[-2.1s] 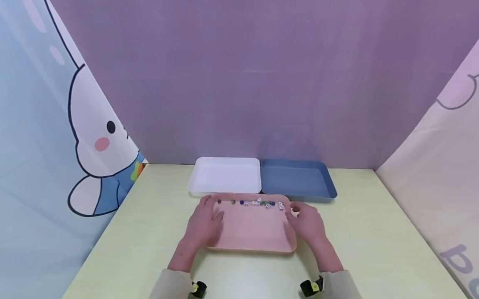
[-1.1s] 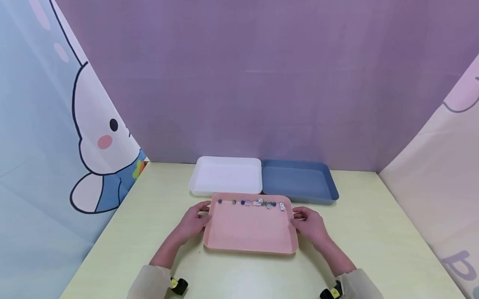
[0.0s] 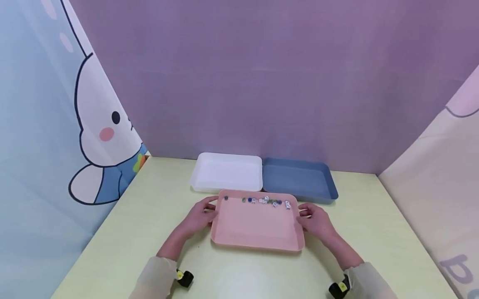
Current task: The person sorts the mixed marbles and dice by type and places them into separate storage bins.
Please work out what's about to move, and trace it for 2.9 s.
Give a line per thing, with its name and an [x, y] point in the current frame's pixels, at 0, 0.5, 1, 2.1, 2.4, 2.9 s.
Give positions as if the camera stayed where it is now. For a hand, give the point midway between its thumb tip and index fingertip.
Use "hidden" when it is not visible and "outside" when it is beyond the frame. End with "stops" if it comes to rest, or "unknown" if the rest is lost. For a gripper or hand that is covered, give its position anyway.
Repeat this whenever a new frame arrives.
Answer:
white die: [266, 198] [266, 198] [266, 198] [263, 195] [268, 188] [274, 177]
right hand: [297, 215] [287, 199] [271, 201] [264, 199] [267, 191] [274, 180]

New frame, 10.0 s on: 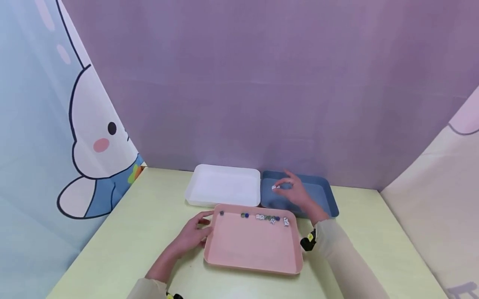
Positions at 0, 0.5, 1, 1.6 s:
white die: [273, 188] [277, 184] [282, 182] [286, 180]
right hand: [273, 189] [276, 185] [281, 183] [285, 181]

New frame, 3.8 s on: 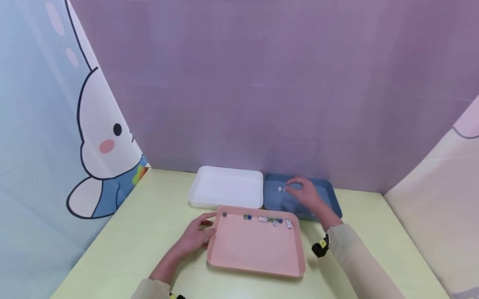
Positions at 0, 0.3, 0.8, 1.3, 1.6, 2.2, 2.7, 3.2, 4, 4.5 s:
white die: [260, 218] [260, 218] [260, 218] [260, 218] [260, 218] [260, 218] [260, 221] [258, 221] [259, 208] [264, 197]
right hand: [285, 187] [279, 190] [268, 201] [260, 214] [259, 216] [260, 218] [261, 223] [259, 221] [258, 209] [264, 200]

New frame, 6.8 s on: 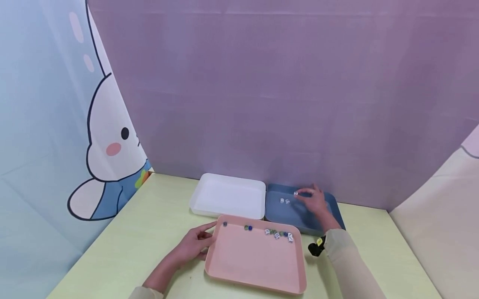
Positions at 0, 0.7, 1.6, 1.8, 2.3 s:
right hand: [295, 196] [296, 196] [291, 198] [289, 197] [280, 199]

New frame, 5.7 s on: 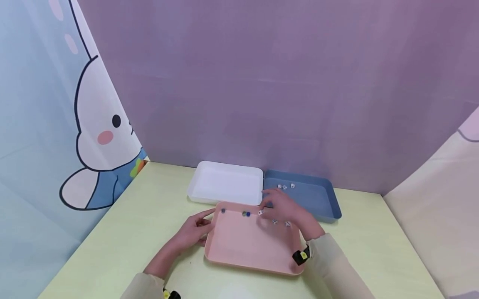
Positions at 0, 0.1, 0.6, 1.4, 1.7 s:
white die: [260, 213] [260, 210] [267, 199] [289, 189] [290, 186]
right hand: [260, 213] [259, 212] [266, 202] [287, 192] [289, 188]

